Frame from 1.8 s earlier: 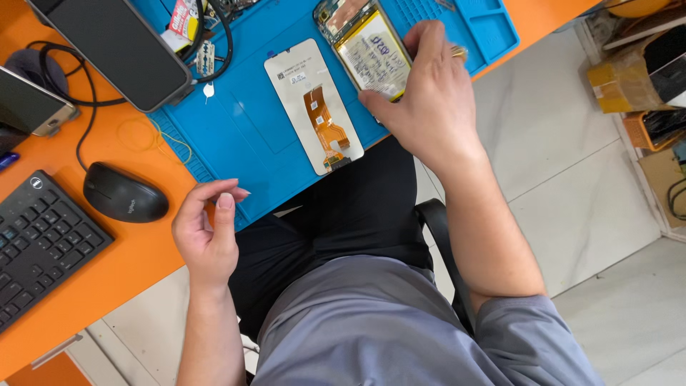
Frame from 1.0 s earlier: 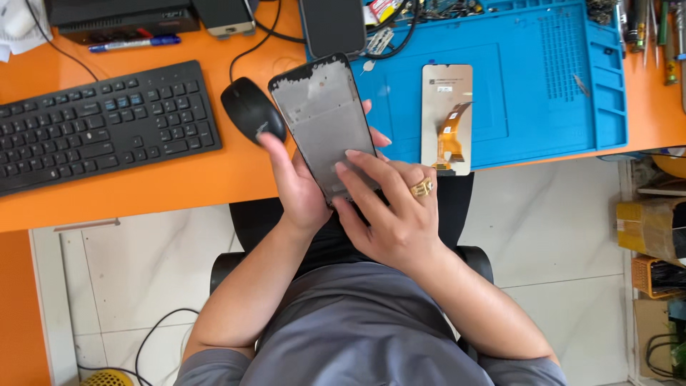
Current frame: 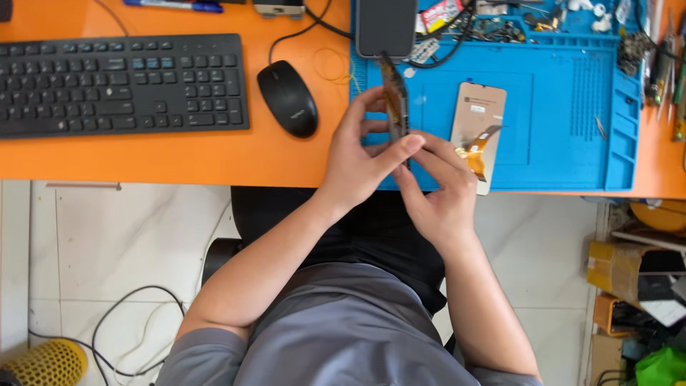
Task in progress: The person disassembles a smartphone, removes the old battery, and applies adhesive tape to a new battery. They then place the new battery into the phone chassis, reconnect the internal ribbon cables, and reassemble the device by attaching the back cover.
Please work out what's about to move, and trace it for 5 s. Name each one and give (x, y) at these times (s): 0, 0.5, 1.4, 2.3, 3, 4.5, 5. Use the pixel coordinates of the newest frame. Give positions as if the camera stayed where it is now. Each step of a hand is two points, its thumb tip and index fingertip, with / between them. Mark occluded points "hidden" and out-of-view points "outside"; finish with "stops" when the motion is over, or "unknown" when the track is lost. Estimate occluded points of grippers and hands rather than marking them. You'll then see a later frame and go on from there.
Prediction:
phone chassis: (397, 107) (393, 103) (430, 98) (424, 116) (421, 135) (403, 130) (357, 148)
yellow-edged phone battery: (392, 113) (388, 114) (388, 144) (319, 146) (368, 133) (356, 134) (356, 134)
left hand: (424, 148)/(390, 92) (424, 144)/(392, 87) (396, 137)/(378, 90) (290, 111)/(352, 93) (386, 122)/(354, 123) (377, 168)/(374, 96) (329, 141)/(339, 156)
right hand: (394, 165)/(400, 152) (399, 160)/(395, 151) (443, 145)/(424, 150) (437, 156)/(434, 140) (433, 179)/(428, 164) (428, 174)/(422, 156) (369, 200)/(369, 181)

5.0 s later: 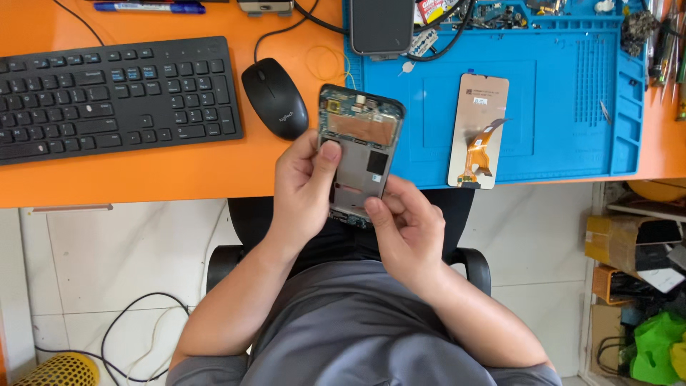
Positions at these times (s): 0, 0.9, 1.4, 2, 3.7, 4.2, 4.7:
phone chassis: (357, 153) (288, 217) (299, 212) (416, 194) (295, 129) (288, 106) (301, 88)
left hand: (328, 149)/(339, 163) (271, 222)/(288, 227) (288, 216)/(301, 220) (399, 219)/(396, 210) (296, 133)/(293, 130) (289, 105)/(260, 130) (323, 128)/(306, 116)
right hand: (373, 205)/(371, 185) (321, 220)/(330, 238) (319, 214)/(327, 229) (433, 222)/(439, 201) unknown

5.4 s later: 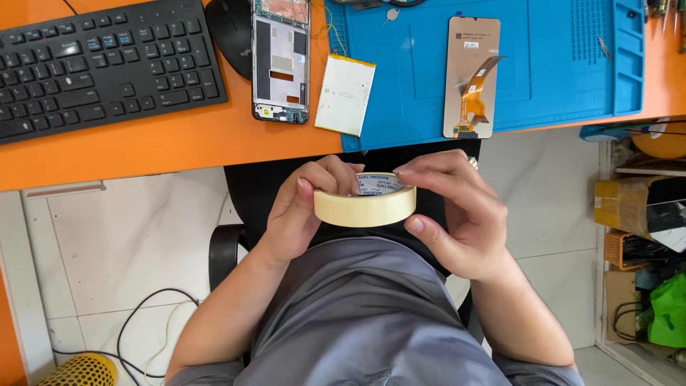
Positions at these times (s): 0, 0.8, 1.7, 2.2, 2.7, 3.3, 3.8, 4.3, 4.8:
roll of masking tape: (364, 200) (351, 208) (382, 164) (375, 155) (371, 149) (366, 143) (371, 192) (374, 203) (341, 198)
strip of masking tape: hidden hidden hidden hidden hidden hidden hidden (408, 219) (387, 208)
left hand: (300, 184)/(332, 213) (323, 178)/(321, 206) (370, 209)/(385, 158) (387, 215)/(380, 158) (388, 206)/(382, 154) (385, 198)/(374, 146) (388, 212)/(389, 175) (393, 226)/(382, 229) (370, 218)/(360, 219)
right hand: (409, 221)/(402, 182) (376, 240)/(369, 217) (439, 168)/(428, 140) (400, 190)/(410, 188) (402, 182)/(413, 180) (404, 191)/(414, 174) (399, 209)/(416, 209) (415, 234)/(432, 229) (388, 228)/(386, 202)

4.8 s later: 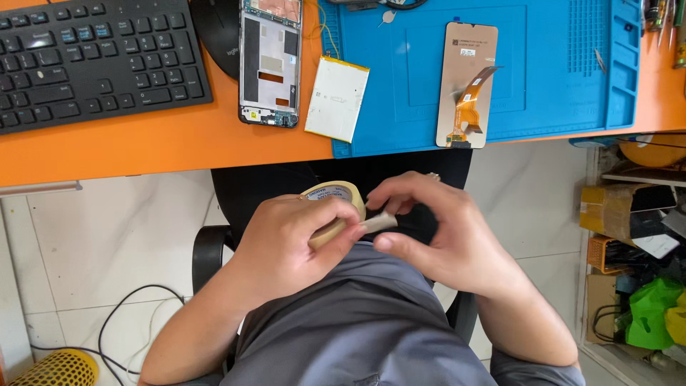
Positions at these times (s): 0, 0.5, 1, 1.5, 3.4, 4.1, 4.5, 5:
roll of masking tape: (330, 211) (336, 224) (343, 205) (214, 193) hidden hidden hidden hidden
left hand: (360, 233)/(350, 233) (357, 232)/(365, 220) (355, 233)/(358, 222) (224, 221)/(217, 208) (184, 348)/(191, 303) (384, 279)/(394, 256) (362, 243)/(361, 242) (353, 164)/(349, 151)
right hand: (378, 246)/(376, 217) (420, 213)/(429, 238) (371, 247)/(387, 233) (413, 322)/(357, 257) unknown

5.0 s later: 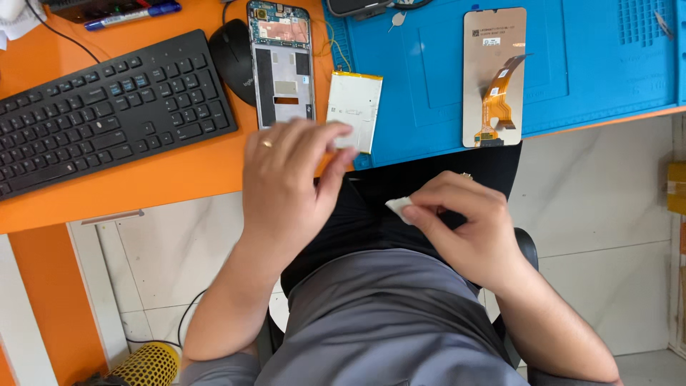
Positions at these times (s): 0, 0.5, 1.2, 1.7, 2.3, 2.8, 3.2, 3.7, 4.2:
yellow-edged phone battery: (354, 110) (362, 106) (425, 132) (413, 142) (407, 126) (403, 119) (393, 94) (407, 121) (439, 114)
strip of masking tape: (400, 208) (447, 192) (463, 143) (451, 148) (445, 128) (444, 122) (426, 92) (438, 119) hidden
left hand: (358, 154)/(350, 142) (372, 118)/(334, 104) (419, 150)/(393, 108) (408, 162)/(381, 112) (405, 153)/(371, 103) (398, 140)/(364, 81) (424, 136)/(343, 32) (385, 88)/(365, 82) (455, 143)/(401, 94)
right hand: (407, 211)/(410, 215) (448, 183)/(459, 180) (465, 142)/(475, 147) (447, 141)/(464, 150) (440, 121)/(460, 134) (432, 110)/(465, 119) (413, 141)/(417, 160) (438, 144)/(442, 159) (468, 125)/(475, 111)

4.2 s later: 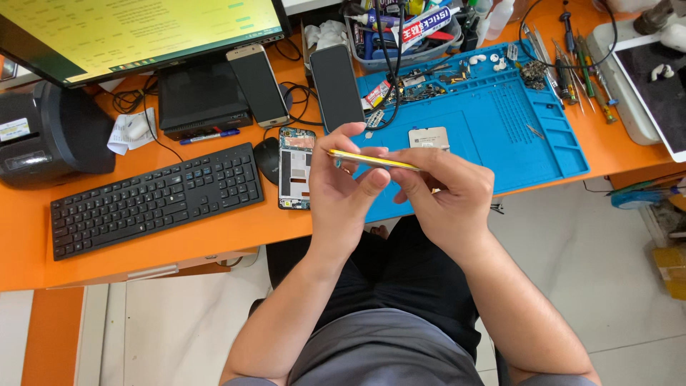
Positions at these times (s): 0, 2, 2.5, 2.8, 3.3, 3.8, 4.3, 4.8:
yellow-edged phone battery: (372, 162) (359, 194) (362, 195) stops
roll of masking tape: hidden hidden (449, 223) (420, 237) (422, 247) (410, 219) (388, 225) (387, 240)
left hand: (379, 172)/(357, 157) (350, 194)/(346, 169) (369, 217)/(361, 185) (370, 212)/(373, 185) (385, 245)/(403, 245) (419, 268)/(411, 250) (390, 273)/(380, 263) (379, 274)/(366, 268)

